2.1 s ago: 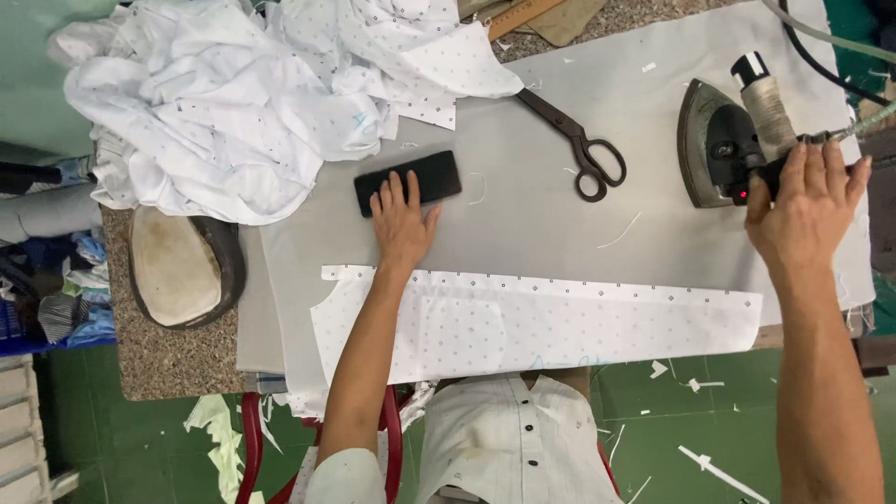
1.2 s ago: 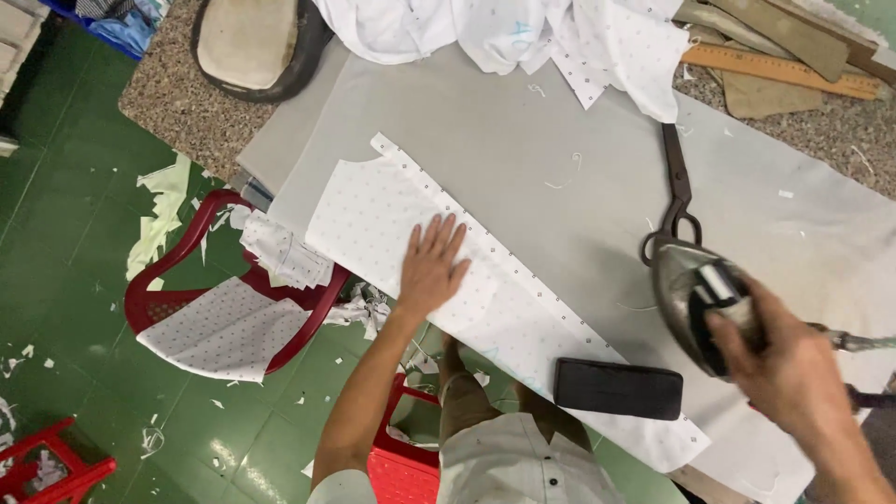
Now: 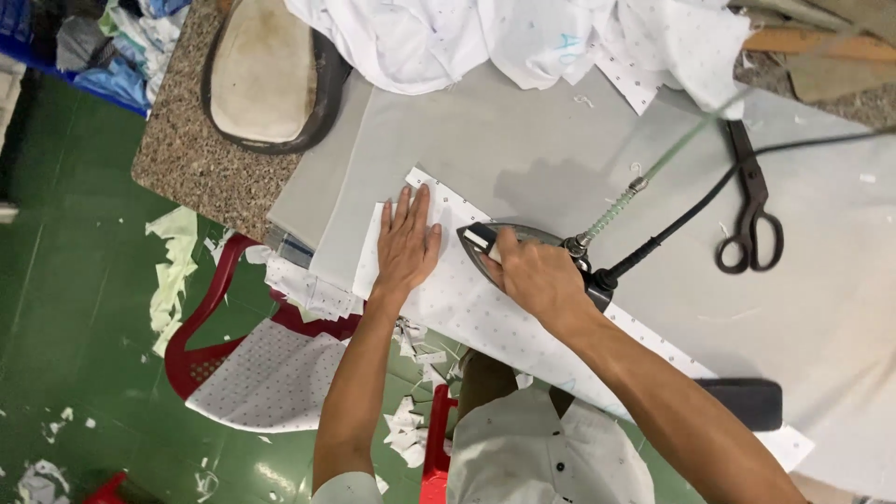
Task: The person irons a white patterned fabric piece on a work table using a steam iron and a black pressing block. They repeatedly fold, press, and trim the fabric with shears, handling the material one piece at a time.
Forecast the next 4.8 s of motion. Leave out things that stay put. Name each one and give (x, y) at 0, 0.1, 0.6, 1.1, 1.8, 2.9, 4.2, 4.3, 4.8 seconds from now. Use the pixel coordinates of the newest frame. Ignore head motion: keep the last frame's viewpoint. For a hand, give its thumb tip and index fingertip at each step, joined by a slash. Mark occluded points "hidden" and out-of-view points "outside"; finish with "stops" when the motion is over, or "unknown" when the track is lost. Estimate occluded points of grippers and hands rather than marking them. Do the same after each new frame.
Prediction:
steam iron: (529, 262) (542, 274) (582, 364) (574, 366) (586, 278) (466, 197) (432, 180) (429, 177) (547, 156)
black pressing block: (728, 403) (728, 403) (728, 403) (728, 403) (728, 403) (728, 403) (525, 268) (522, 266) (439, 201)
left hand: (439, 226)/(430, 190) (443, 229)/(438, 193) (445, 229)/(439, 194) (446, 229)/(439, 194) (444, 228)/(440, 194) (419, 254)/(403, 212) (555, 285)/(548, 298) (552, 288)/(550, 296) (423, 226)/(455, 191)
right hand: (490, 266)/(515, 255) (501, 267)/(526, 262) (553, 367)/(573, 347) (542, 354)/(568, 355) (553, 271)/(579, 258) (422, 195)/(450, 184) (385, 172)/(411, 163) (381, 170)/(408, 159) (515, 133)/(550, 112)

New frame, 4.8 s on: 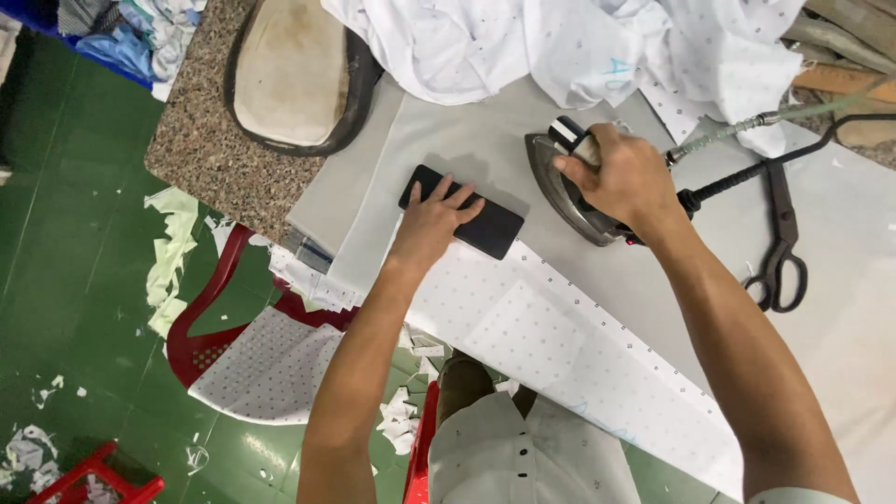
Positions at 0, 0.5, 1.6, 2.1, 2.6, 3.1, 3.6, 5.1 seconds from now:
steam iron: (588, 186) (603, 195) (627, 382) (685, 429) (890, 415) outside stops
black pressing block: (462, 211) (458, 211) (487, 235) (578, 305) (686, 390) (543, 239) (519, 109) (504, 109)
white patterned shirt panel with pocket: (557, 343) (557, 343) (557, 343) (557, 343) (557, 343) (557, 343) (557, 343) (629, 432)
left hand: (447, 238)/(482, 206) (446, 226)/(483, 194) (471, 261)/(515, 224) (560, 329)/(610, 303) (656, 410)/(725, 388) (537, 269)/(555, 218) (508, 143)/(509, 86) (559, 465)/(569, 459)
right hand: (559, 162)/(596, 142) (599, 229)/(629, 159) (594, 375)/(625, 378) (665, 426)/(692, 423) outside (766, 305)/(812, 283) (644, 290)/(674, 273) outside

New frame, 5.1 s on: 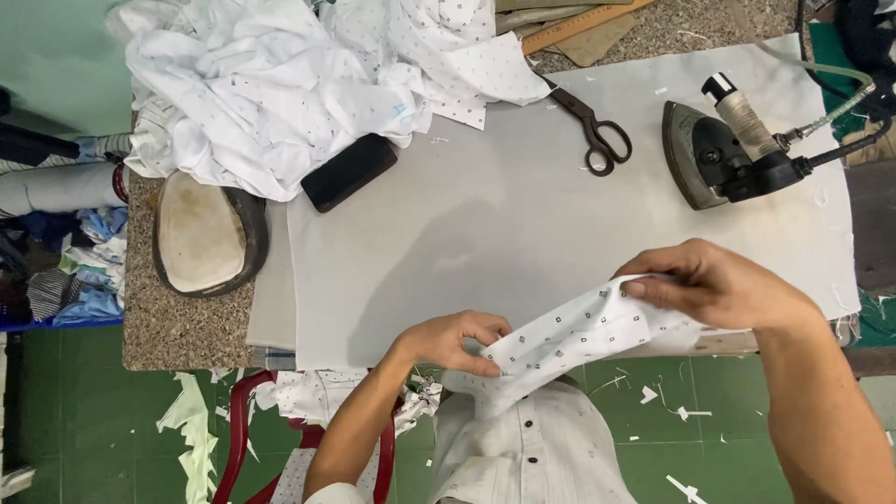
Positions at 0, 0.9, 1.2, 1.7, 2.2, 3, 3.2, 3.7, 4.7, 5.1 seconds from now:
steam iron: (724, 154) (724, 154) (724, 154) (724, 154) (724, 154) (724, 154) (724, 154) (724, 154) (724, 156) (700, 231)
white patterned shirt panel with pocket: (574, 336) (530, 362) (530, 303) (534, 292) (522, 297) (480, 274) (486, 253) (475, 254) (479, 278) (480, 282)
left hand: (497, 376)/(507, 369) (313, 348)/(313, 350) (362, 233)/(344, 212) (408, 307)/(377, 288) (427, 265)/(391, 242) (435, 276)/(403, 251) (439, 225)/(419, 197) (453, 296)/(434, 265) (604, 329)/(587, 284) (476, 300)/(455, 268)
right hand: (630, 292)/(607, 301) (700, 335)/(692, 346) (657, 255)/(668, 233) (581, 298)/(592, 266) (594, 351)/(616, 314) (515, 228)/(520, 225) (544, 165)/(552, 161) (531, 302)/(536, 269) (755, 153)/(770, 136) (694, 205)/(706, 207)

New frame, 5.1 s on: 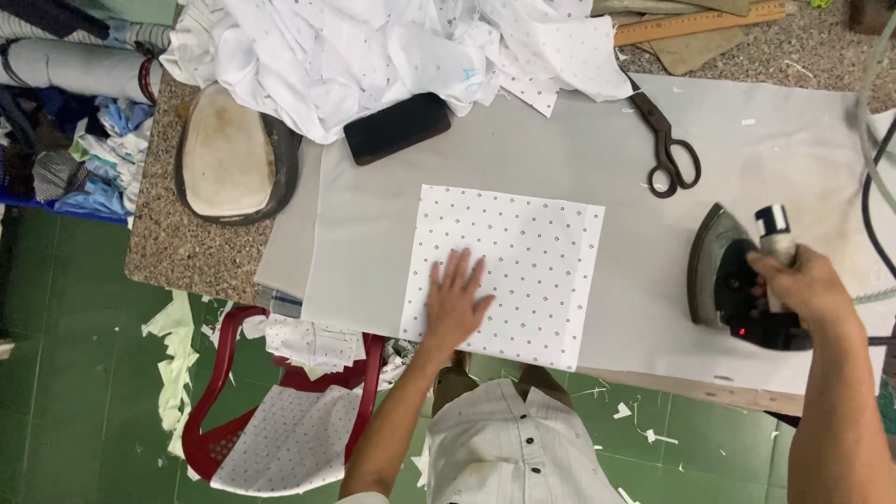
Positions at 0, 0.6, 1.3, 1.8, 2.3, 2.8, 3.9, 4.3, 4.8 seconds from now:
steam iron: (746, 280) (539, 306) (459, 209) (444, 183) (430, 172) (508, 137) (691, 239) (685, 246) (571, 243)
black pressing block: (396, 127) (390, 168) (475, 295) (480, 267) (481, 265) (445, 210) (514, 248) (493, 211) (437, 197)
left hand: (497, 294)/(483, 257) (409, 194)/(388, 171) (491, 315)/(484, 285) (503, 286)/(493, 254) (502, 284)/(494, 253) (463, 227)/(455, 200) (522, 271)/(526, 241) (505, 233)/(501, 202) (438, 204)/(439, 185)
right hand: (749, 253)/(759, 257) (517, 316)/(534, 285) (431, 213)/(428, 187) (410, 194)/(425, 173) (390, 180)/(409, 164) (466, 150)/(493, 128) (708, 278)/(725, 249) (696, 267)/(731, 220) (544, 231)/(565, 219)

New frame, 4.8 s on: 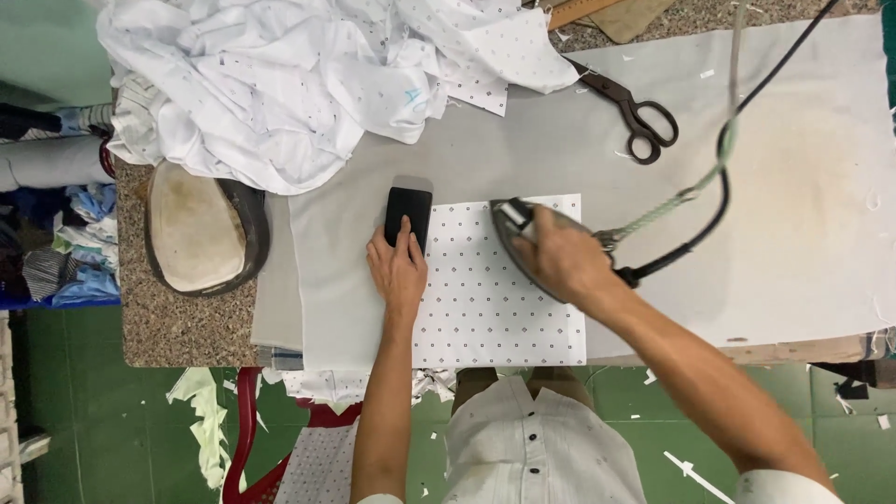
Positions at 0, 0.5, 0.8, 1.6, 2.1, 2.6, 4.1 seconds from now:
steam iron: (549, 249) (542, 236) (575, 226) (601, 224) (738, 248) (748, 230) (768, 183)
black pressing block: (407, 228) (406, 230) (406, 229) (434, 229) (565, 213) (565, 212) (514, 117)
white patterned shirt panel with pocket: (493, 283) (493, 283) (493, 283) (493, 283) (493, 283) (493, 283) (473, 329)
left hand: (410, 235)/(406, 216) (432, 237)/(403, 214) (436, 239)/(403, 213) (451, 247)/(447, 213) (545, 233)/(577, 201) (543, 235)/(576, 200) (440, 267)/(430, 265)
right hand: (517, 246)/(537, 226) (514, 217)/(540, 217) (551, 202)/(581, 203) (578, 204)/(605, 203) (780, 206)/(805, 202) (748, 266)/(780, 227) (541, 407)/(543, 387)

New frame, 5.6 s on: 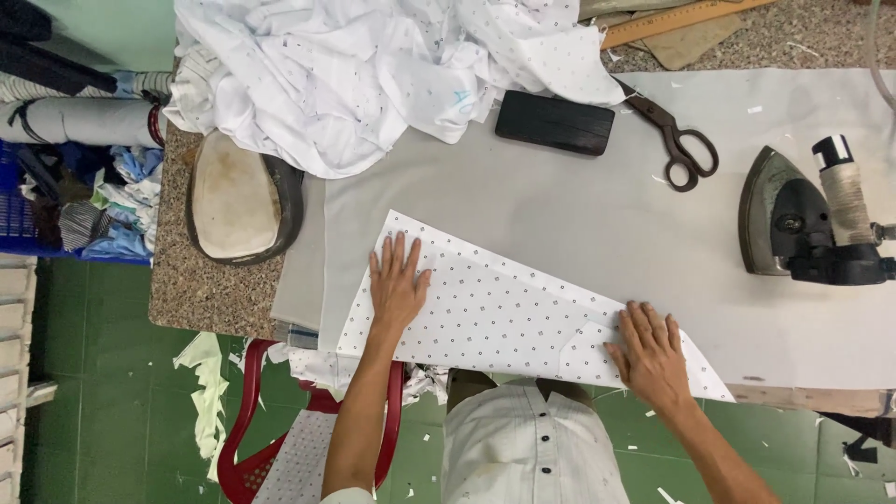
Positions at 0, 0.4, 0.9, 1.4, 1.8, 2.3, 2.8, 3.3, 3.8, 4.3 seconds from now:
steam iron: (801, 220) (801, 220) (792, 243) (775, 241) (512, 247) (450, 247) (513, 263) (484, 248) (504, 260) (575, 276)
black pressing block: (554, 123) (554, 123) (549, 183) (440, 262) (368, 215) stops
left hand: (427, 270)/(417, 239) (546, 172)/(531, 133) (561, 208)/(551, 174) (455, 288)/(448, 261) (420, 262)/(417, 250) (611, 330)/(571, 296) (648, 347)/(606, 308) (650, 349)/(606, 308) (645, 348)/(611, 312) (493, 283)/(483, 262)
right hand: (607, 346)/(623, 312) (778, 262)/(867, 222) (799, 199)/(815, 213) (768, 218)/(796, 196) (491, 250)/(491, 214) (410, 245)/(435, 231) (477, 260)/(502, 246) (446, 247)/(471, 229) (469, 261)/(493, 248) (540, 279)/(558, 260)

